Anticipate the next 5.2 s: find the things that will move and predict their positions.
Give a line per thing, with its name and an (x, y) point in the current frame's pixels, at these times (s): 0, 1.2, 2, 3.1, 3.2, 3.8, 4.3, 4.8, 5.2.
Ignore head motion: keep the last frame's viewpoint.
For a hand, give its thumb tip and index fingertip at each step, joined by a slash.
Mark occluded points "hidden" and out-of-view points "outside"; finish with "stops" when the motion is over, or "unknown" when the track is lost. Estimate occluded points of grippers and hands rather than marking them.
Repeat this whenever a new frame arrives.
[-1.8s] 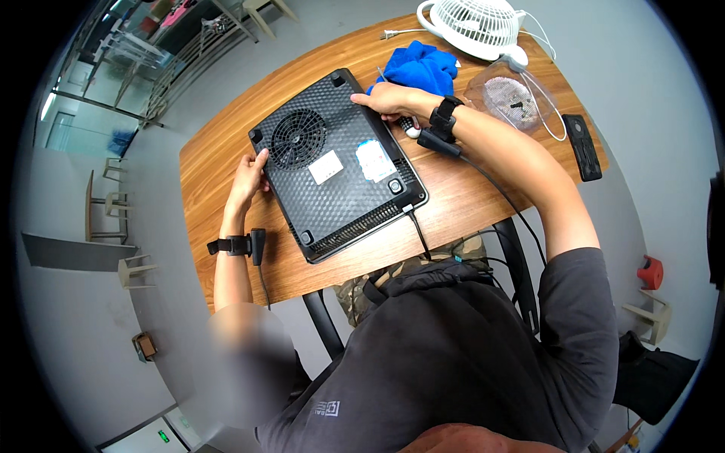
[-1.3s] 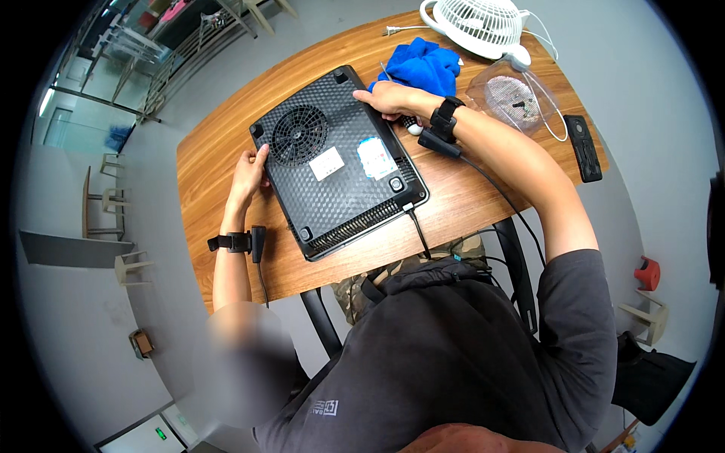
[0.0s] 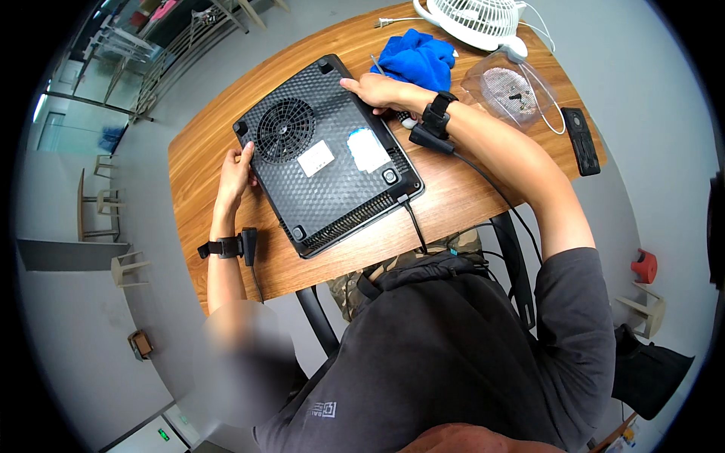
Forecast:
right hand: (339, 80)/(358, 102) (340, 86)/(362, 107) (329, 98)/(365, 103) (325, 100)/(362, 106) (325, 100)/(362, 106) (329, 94)/(354, 101) (327, 86)/(350, 95) stops

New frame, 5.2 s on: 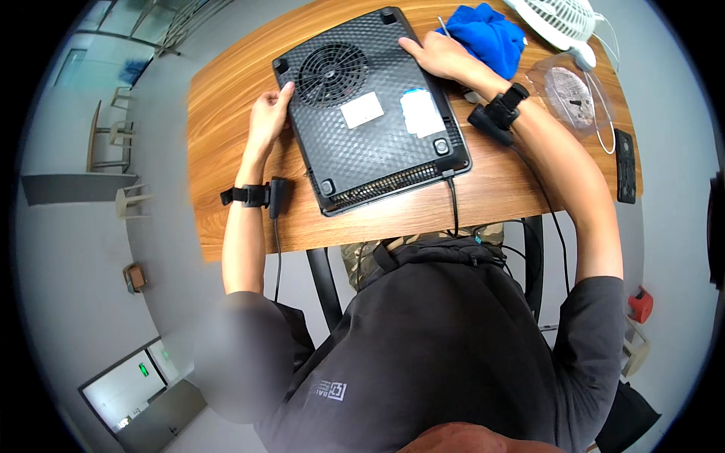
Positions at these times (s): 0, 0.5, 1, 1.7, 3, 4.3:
left hand: (293, 84)/(287, 103) (295, 83)/(288, 102) (294, 85)/(285, 103) (297, 85)/(282, 100) (338, 106)/(306, 84) (331, 103)/(308, 85)
right hand: (396, 40)/(428, 56) (397, 43)/(425, 58) (398, 48)/(424, 62) (394, 61)/(423, 51) (399, 61)/(414, 41) (400, 66)/(423, 37)

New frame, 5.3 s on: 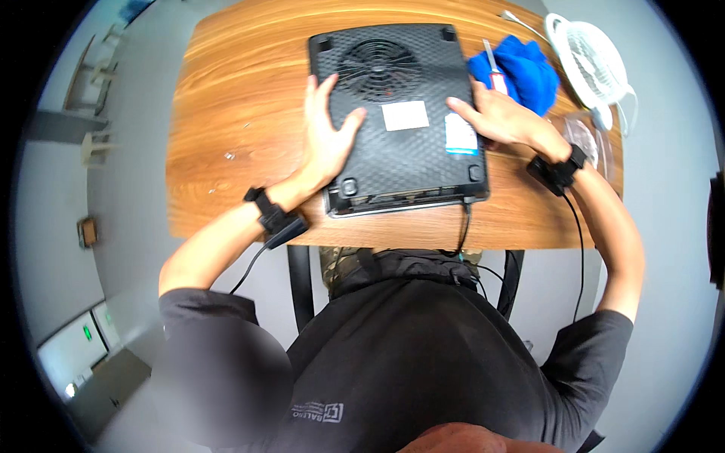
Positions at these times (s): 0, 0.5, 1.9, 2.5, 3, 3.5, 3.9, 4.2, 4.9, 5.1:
left hand: (363, 114)/(334, 77) (347, 110)/(320, 78) (359, 161)/(346, 91) (355, 205)/(357, 112) (358, 200)/(358, 112) (356, 147)/(357, 94) (374, 169)/(385, 109) (371, 171)/(382, 111) (284, 90)/(289, 77) (230, 114)/(230, 106)
right hand: (451, 100)/(471, 80) (439, 107)/(463, 96) (449, 147)/(453, 73) (438, 170)/(458, 89) (437, 163)/(453, 86) (439, 129)/(449, 74) (421, 139)/(424, 79) (419, 141)/(424, 80) (490, 107)/(503, 87) (484, 110)/(499, 93)

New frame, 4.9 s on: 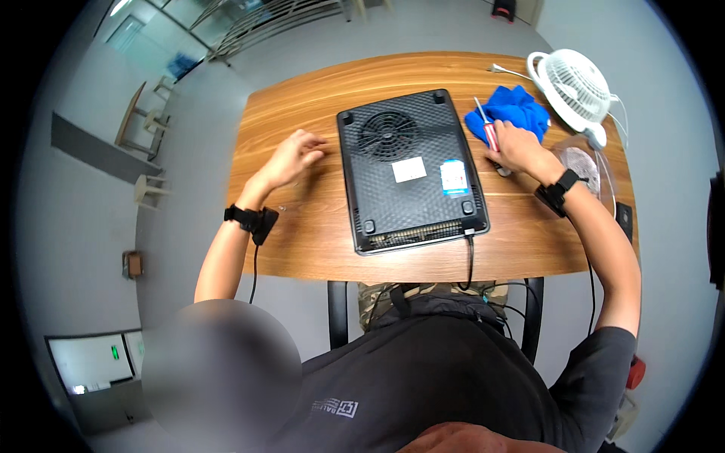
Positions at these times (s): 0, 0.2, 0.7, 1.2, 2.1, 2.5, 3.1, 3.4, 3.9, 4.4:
stars-and-stripes screwdriver: (491, 134) (484, 132) (473, 109) (414, 124) (402, 152) (402, 153) (353, 198) (335, 221) (330, 229) (330, 232)
small silver screw: hidden hidden hidden (320, 164) (357, 168) (359, 168) (358, 228) hidden hidden hidden
left hand: (319, 158)/(322, 147) (279, 176)/(278, 170) (295, 184)/(290, 181) (322, 169)/(319, 167) (355, 173)/(353, 167) (357, 173)/(356, 167) (360, 227)/(358, 218) (358, 243)/(357, 233) (354, 235)/(353, 218) (352, 229)/(355, 207)
right hand: (488, 153)/(497, 131) (485, 156)/(496, 138) (479, 120)/(490, 111) (440, 131)/(435, 117) (428, 155)/(420, 139) (427, 156)/(420, 141) (358, 187)/(355, 161) (336, 226)/(332, 201) (334, 239)/(331, 214) (335, 235)/(338, 212)

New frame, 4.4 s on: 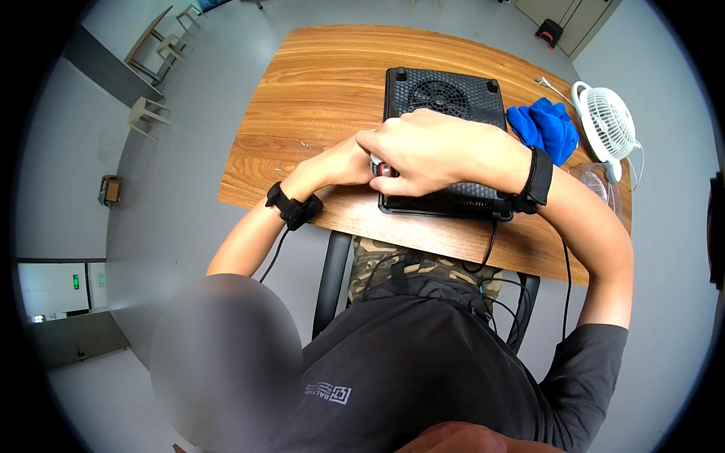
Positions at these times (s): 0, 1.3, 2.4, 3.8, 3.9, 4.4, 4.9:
left hand: (384, 180)/(392, 159) (394, 182)/(408, 149) (422, 174)/(439, 131) (420, 179)/(439, 140) (419, 175)/(437, 137) (421, 183)/(439, 138) (423, 183)/(442, 141)
right hand: (381, 177)/(389, 154) (367, 170)/(377, 146) (379, 169)/(375, 146) (377, 178)/(386, 159) (378, 175)/(387, 161) (396, 200)/(371, 170) (376, 190)/(379, 164)

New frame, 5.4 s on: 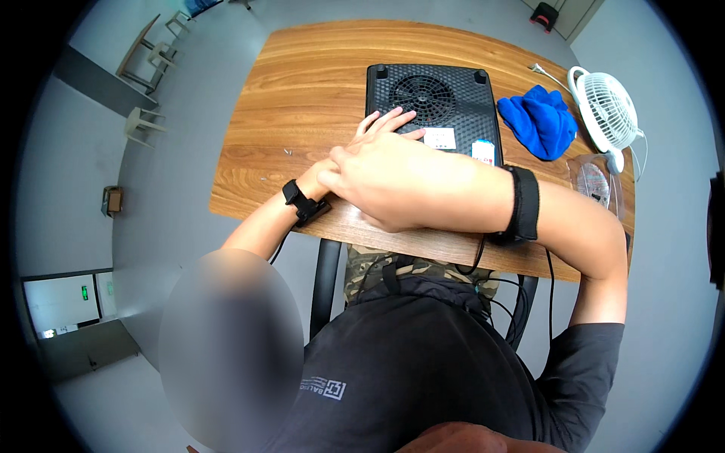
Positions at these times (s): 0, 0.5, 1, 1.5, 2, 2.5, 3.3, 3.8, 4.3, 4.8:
stars-and-stripes screwdriver: hidden hidden hidden hidden hidden hidden hidden hidden (487, 119) (549, 154)
small silver screw: (288, 151) (288, 151) (288, 151) (288, 151) (288, 151) (288, 151) (288, 153) (283, 146) (426, 141) (503, 163)
left hand: (407, 176)/(424, 137) (407, 175)/(424, 136) (407, 171)/(423, 136) (409, 167)/(424, 136) (407, 167)/(424, 136) (408, 166)/(427, 135) (283, 157)/(287, 148) (281, 146)/(278, 144) (413, 143)/(413, 137) (482, 165)/(482, 157)
right hand: (358, 191)/(370, 170) (354, 192)/(368, 167) (365, 198)/(375, 185) (363, 198)/(379, 184) (374, 192)/(375, 184) (373, 210)/(376, 197) (375, 205)/(379, 198) (368, 205)/(371, 194) (505, 132)/(515, 109) (561, 167)/(568, 154)

